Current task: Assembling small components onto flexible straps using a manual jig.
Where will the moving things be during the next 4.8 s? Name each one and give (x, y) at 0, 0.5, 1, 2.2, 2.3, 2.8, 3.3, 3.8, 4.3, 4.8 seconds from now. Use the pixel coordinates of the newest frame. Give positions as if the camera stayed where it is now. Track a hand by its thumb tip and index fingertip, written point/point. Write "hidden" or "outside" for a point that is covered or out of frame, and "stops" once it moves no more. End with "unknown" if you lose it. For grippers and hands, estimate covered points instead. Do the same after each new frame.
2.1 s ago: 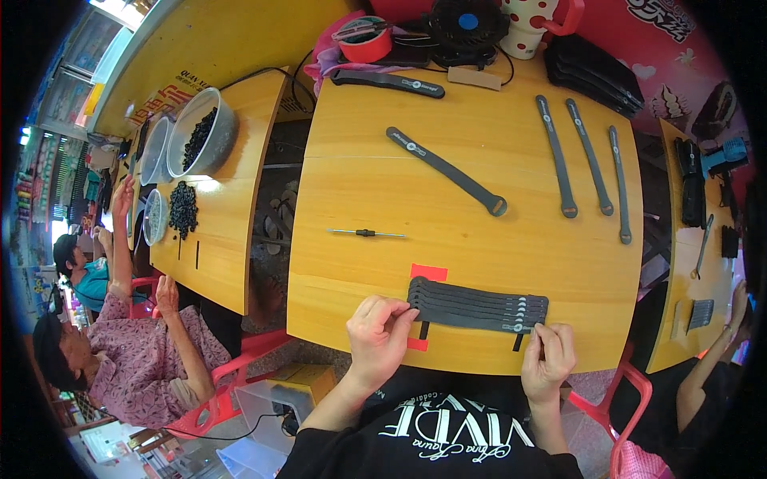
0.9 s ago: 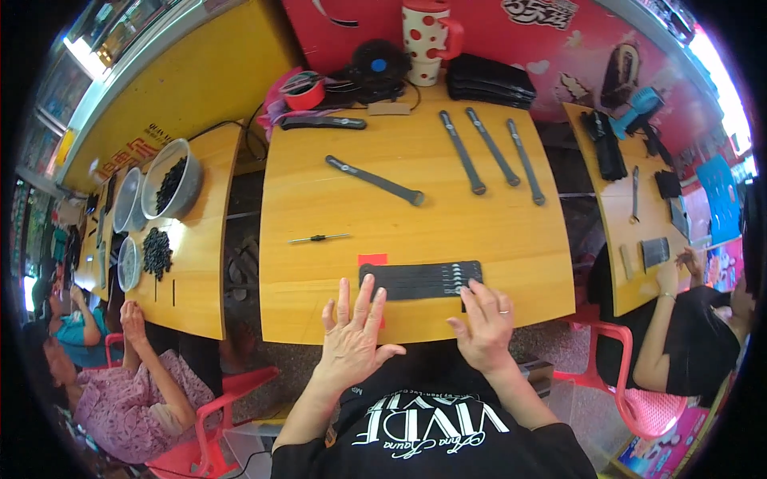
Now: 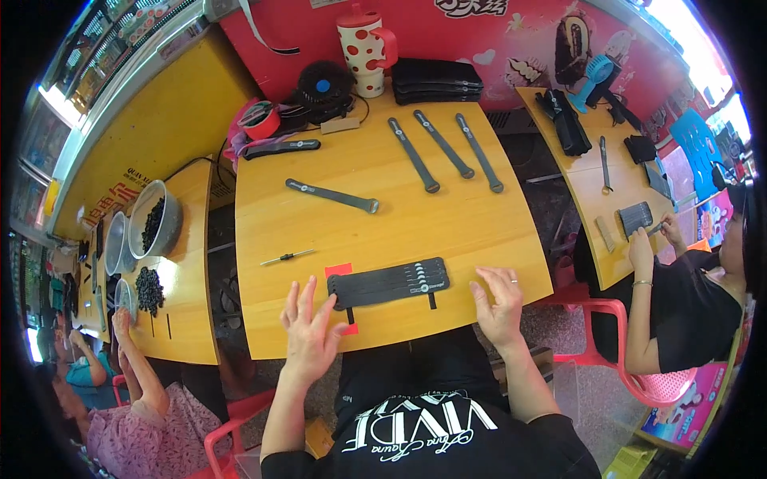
gray strap with white logo: (332, 195) (322, 195) (321, 233) (419, 325) (419, 325) (396, 312) stops
left hand: (346, 326)/(330, 294) (354, 215)/(362, 202) (328, 243)/(337, 233) (360, 349)/(364, 337) (358, 347)/(361, 336) (337, 324)/(332, 315) (332, 321)/(328, 318) stops
right hand: (475, 284)/(479, 274) (488, 270)/(489, 273) (479, 284)/(479, 283) (471, 316)/(470, 313) (471, 315)/(470, 311) (462, 302)/(465, 302) (455, 298)/(459, 301) stops

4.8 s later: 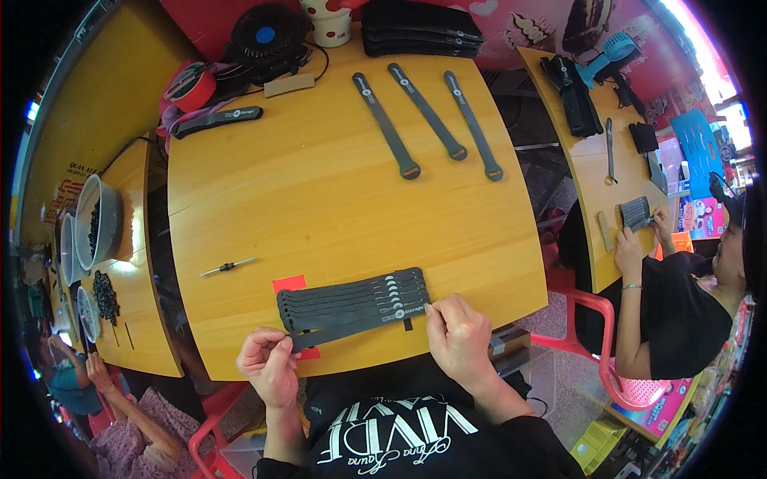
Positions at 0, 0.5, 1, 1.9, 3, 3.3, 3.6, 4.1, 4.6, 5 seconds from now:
left hand: (285, 340)/(279, 338) (284, 340)/(279, 337) (283, 340)/(279, 337) (296, 336)/(290, 333) (301, 329)/(293, 330) (301, 328)/(293, 330) (301, 329)/(292, 329) (295, 327)/(286, 330) (287, 327)/(284, 326) (320, 360)/(286, 310)

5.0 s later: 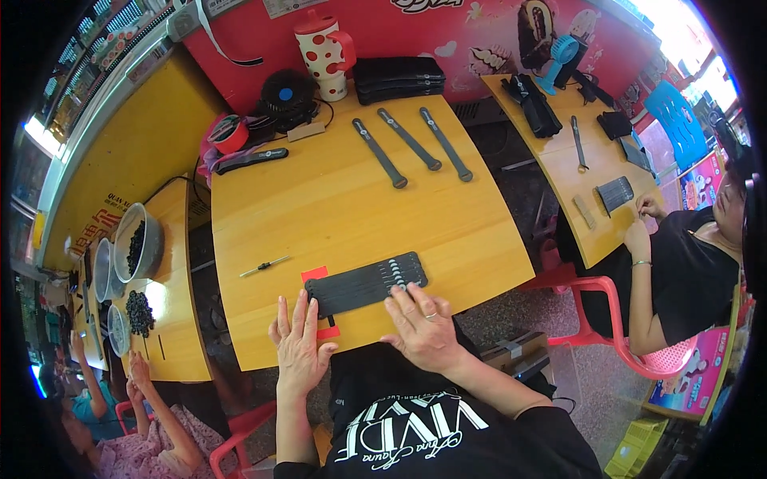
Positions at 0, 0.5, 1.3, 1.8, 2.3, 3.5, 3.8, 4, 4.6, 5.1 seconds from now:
gray strap with white logo: (380, 152) (380, 152) (371, 144) (300, 190) (299, 185) (382, 314) (376, 305) stops
left hand: (340, 340)/(311, 303) (337, 337)/(312, 304) (396, 194)/(399, 176) (311, 216)/(303, 214) (303, 214)/(294, 217) (331, 334)/(328, 325) (323, 329)/(319, 321) stops
right hand: (384, 336)/(392, 304) (422, 311)/(427, 290) (465, 252)/(467, 246) (463, 251)/(465, 249) (467, 244)/(468, 245) (445, 299)/(441, 295) (437, 293)/(435, 287) stops

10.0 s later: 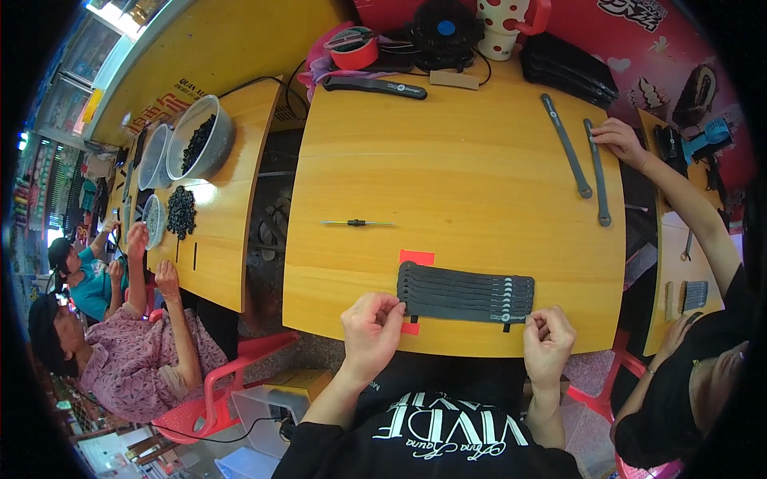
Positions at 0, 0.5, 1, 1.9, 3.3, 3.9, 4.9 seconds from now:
left hand: (399, 305)/(395, 305) (395, 304)/(390, 306) (429, 336)/(410, 294) (432, 344)/(392, 274) (390, 304)/(360, 263) (375, 294)/(358, 270) (341, 304)/(347, 289)
right hand: (533, 319)/(534, 320) (528, 317)/(527, 318) (525, 317)/(528, 317) (524, 312)/(528, 314) (525, 312)/(529, 314) (545, 309)/(544, 312) (585, 214)/(595, 204)

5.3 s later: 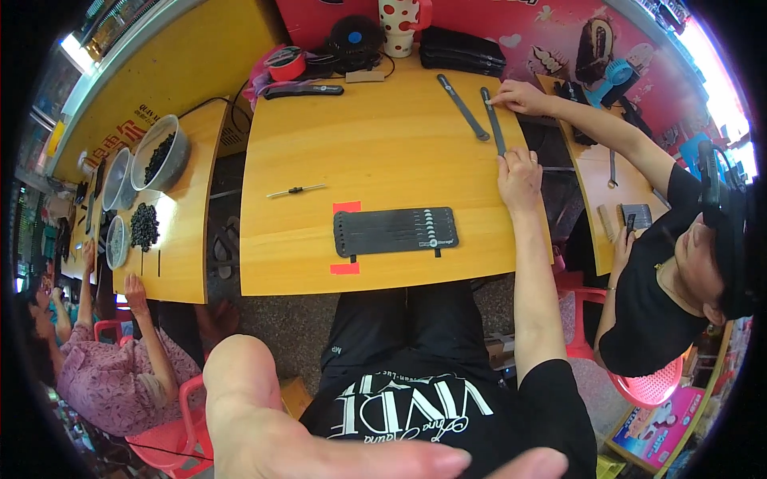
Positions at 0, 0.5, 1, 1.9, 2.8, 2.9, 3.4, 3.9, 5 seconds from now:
gray strap with white logo: (496, 128) (492, 127) (500, 131) (508, 138) (506, 152) (506, 152) (508, 152) (499, 148) (508, 150)
left hand: outside outside outside outside outside outside/(573, 472) (524, 447)/(522, 466) outside (404, 256)/(426, 245)
right hand: (500, 159)/(506, 159) (497, 161)/(503, 163) (506, 167)/(512, 169) (503, 170)/(508, 171) (508, 198)/(512, 194) (508, 197)/(512, 193) (510, 199)/(513, 195) (499, 195)/(504, 191) (504, 199)/(509, 197)

